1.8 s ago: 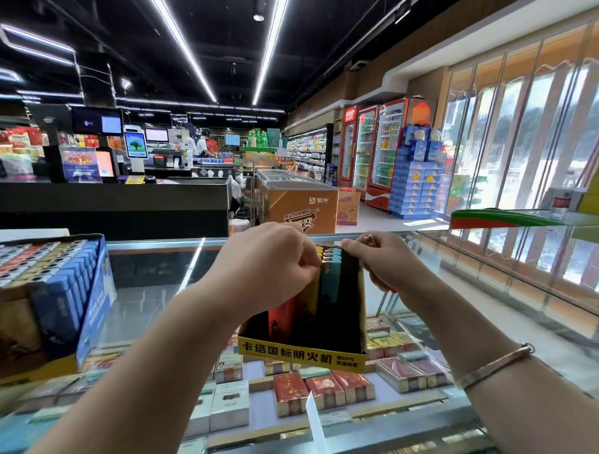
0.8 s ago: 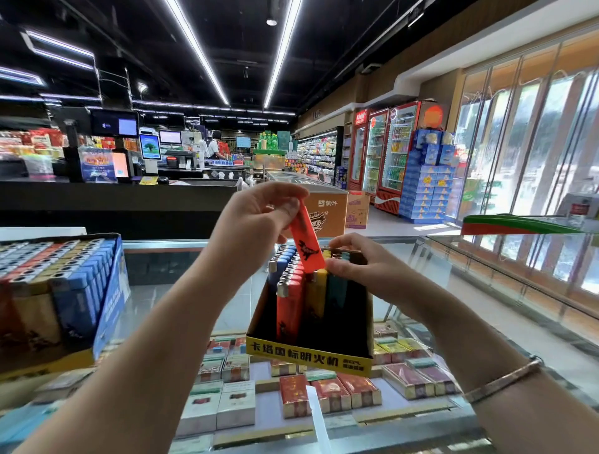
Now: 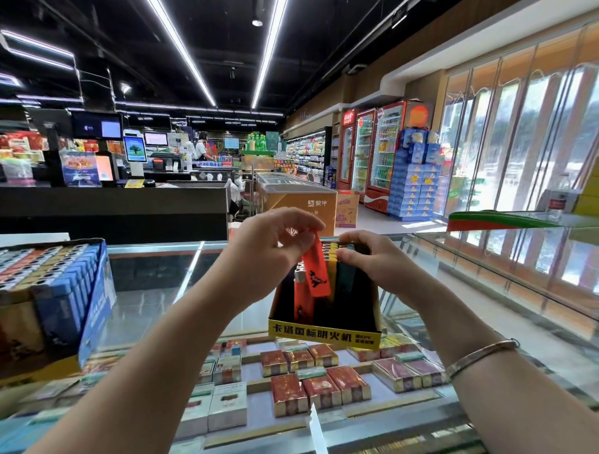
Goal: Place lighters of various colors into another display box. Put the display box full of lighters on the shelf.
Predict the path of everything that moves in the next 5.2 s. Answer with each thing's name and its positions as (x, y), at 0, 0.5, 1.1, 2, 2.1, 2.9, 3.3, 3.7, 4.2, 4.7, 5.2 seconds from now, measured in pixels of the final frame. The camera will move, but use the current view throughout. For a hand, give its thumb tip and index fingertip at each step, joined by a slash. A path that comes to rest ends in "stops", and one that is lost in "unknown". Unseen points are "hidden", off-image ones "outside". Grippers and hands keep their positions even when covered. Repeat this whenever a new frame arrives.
red lighter: (315, 266) (306, 296) (304, 296) hidden hidden hidden hidden hidden hidden hidden hidden
yellow and black lighter display box, partly filled: (328, 298) (330, 295) (329, 293) (330, 286) (332, 282) (373, 278) (385, 280) (397, 274) outside hidden hidden
left hand: (312, 238)/(330, 229) (322, 271)/(335, 263) (313, 278)/(314, 274) (304, 245)/(306, 254) (302, 242)/(306, 250) (352, 243)/(340, 249) (370, 234)/(352, 244) (385, 239)/(364, 242) outside/(587, 228) unknown
right hand: (333, 248)/(333, 238) (336, 247)/(336, 239) (336, 247)/(336, 240) (359, 236)/(344, 250) (357, 234)/(342, 247) (399, 281)/(398, 253) (416, 290)/(405, 267) (436, 273)/(423, 253) outside unknown

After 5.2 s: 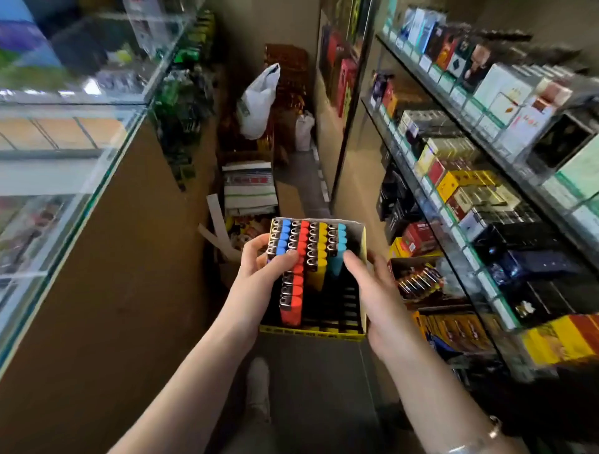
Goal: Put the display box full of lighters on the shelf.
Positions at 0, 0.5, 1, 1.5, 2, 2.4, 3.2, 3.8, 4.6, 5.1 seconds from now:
yellow and black lighter display box, partly filled: (314, 277) (298, 177) (317, 146) (319, 140) (334, 159) (357, 167) (368, 164) (370, 156) stops
left hand: (296, 252)/(279, 232) (283, 136)/(275, 131) (308, 107)/(299, 108) (304, 114)/(306, 109) (316, 144)/(329, 128) (340, 152)/(345, 151) (349, 165)/(352, 160) (354, 162)/(357, 156) (284, 144)/(287, 145) (226, 217)/(226, 217)
right hand: (342, 250)/(350, 243) (321, 156)/(327, 153) (332, 137)/(339, 128) (333, 135)/(333, 132) (349, 152)/(345, 154) (371, 161)/(373, 167) (377, 162)/(374, 167) (367, 159)/(375, 161) (311, 148)/(307, 143) (283, 191)/(280, 197)

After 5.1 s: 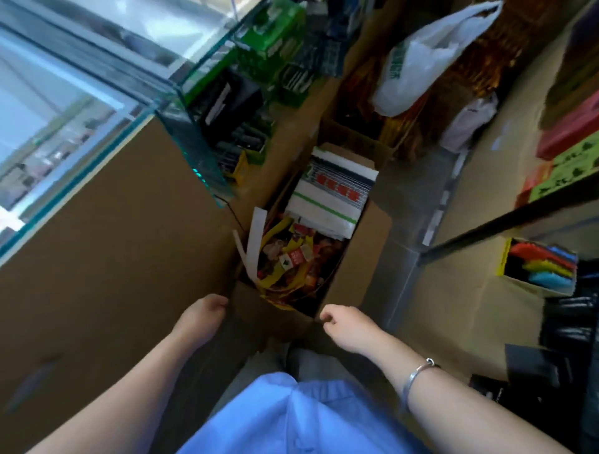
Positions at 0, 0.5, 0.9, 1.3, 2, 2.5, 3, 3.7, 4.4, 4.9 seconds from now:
left hand: (221, 310)/(228, 302) outside outside outside outside unknown
right hand: (326, 322)/(317, 320) (285, 379)/(281, 377) outside outside outside unknown

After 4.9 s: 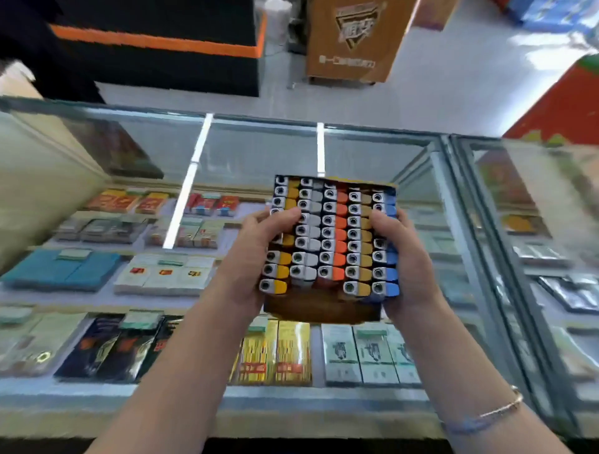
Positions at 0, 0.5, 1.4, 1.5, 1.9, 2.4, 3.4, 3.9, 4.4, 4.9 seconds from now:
blue and yellow lighter display box, full: (331, 245) (479, 334) outside outside outside outside outside outside outside outside
left hand: (306, 217)/(297, 214) (545, 304)/(501, 285) outside outside outside outside outside outside outside outside
right hand: (367, 218)/(363, 203) outside/(567, 328) outside outside outside outside outside outside outside outside

